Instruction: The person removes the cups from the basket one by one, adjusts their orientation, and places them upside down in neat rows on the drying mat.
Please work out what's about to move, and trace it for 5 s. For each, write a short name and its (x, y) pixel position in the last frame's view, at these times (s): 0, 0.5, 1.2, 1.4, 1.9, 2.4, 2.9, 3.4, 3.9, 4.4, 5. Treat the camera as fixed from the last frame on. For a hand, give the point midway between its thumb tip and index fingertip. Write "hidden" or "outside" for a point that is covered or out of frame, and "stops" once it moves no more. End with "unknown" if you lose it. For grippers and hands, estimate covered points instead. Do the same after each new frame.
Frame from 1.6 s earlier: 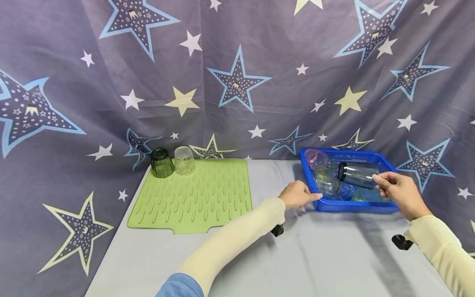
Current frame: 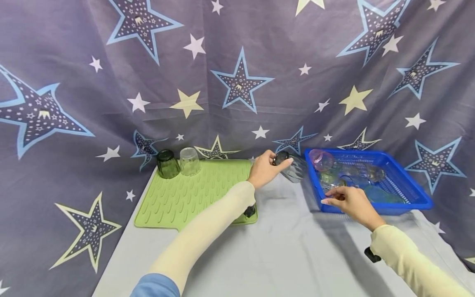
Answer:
dark smoky grey cup: (289, 165) (253, 166) (223, 165) (219, 163) (213, 161) stops
left hand: (277, 161) (243, 158) (215, 158) (212, 158) (207, 155) (208, 155) (207, 155) (208, 156) (225, 158) (261, 178) (306, 202)

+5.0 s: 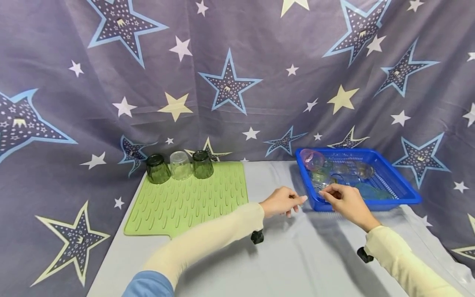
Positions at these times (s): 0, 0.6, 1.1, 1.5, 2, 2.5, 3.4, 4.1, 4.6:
translucent blue cup: (342, 180) (342, 180) (342, 180) (342, 180) (341, 184) (341, 184) (365, 171) (355, 172) (346, 172)
left hand: (298, 202) (311, 199) stops
right hand: (313, 193) (322, 189) (347, 184) (354, 189) (339, 184) (342, 181) (370, 174) (363, 180) (352, 181)

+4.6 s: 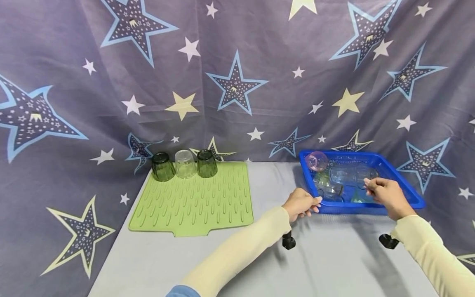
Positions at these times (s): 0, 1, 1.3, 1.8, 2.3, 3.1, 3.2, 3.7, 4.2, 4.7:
translucent blue cup: (350, 174) (327, 181) (321, 182) (308, 180) (287, 175) (246, 167) (241, 167) (232, 165) stops
left hand: (314, 202) (298, 180) (298, 179) (288, 171) (270, 167) (235, 160) (232, 160) (225, 158) stops
right hand: (355, 183) (332, 189) (326, 189) (317, 193) (314, 202) stops

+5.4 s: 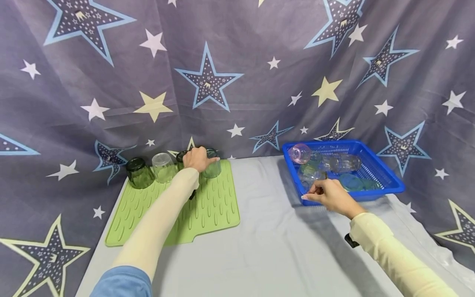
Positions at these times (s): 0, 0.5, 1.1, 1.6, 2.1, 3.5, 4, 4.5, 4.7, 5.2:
left hand: (207, 160) (208, 158) (242, 173) (283, 194) (300, 194) stops
right hand: (300, 198) (300, 198) (301, 196) (310, 187) (310, 187) (356, 183) unknown

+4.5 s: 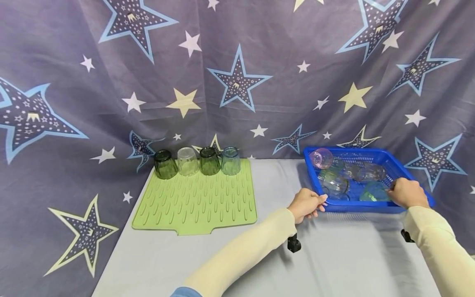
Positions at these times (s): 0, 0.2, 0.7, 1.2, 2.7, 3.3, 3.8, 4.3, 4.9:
translucent light green cup: (375, 192) (377, 192) (379, 189) (373, 186) (337, 184) (318, 179) (287, 182) (234, 183) (187, 187)
left hand: (319, 199) (319, 199) (319, 199) (319, 199) (321, 183) (302, 175) (274, 178) (224, 182) (179, 181)
right hand: (384, 192) (385, 192) (387, 191) (379, 188) (337, 187) (322, 195) (320, 202) stops

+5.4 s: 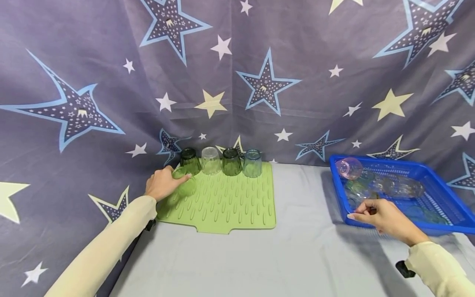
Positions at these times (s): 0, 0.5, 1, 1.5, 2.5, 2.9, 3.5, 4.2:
left hand: (178, 174) (175, 177) (176, 174) (176, 184) (234, 199) (268, 208) (307, 223) (343, 216)
right hand: (346, 215) (345, 215) (345, 215) (345, 215) (352, 209) (359, 200) (367, 197) (381, 196)

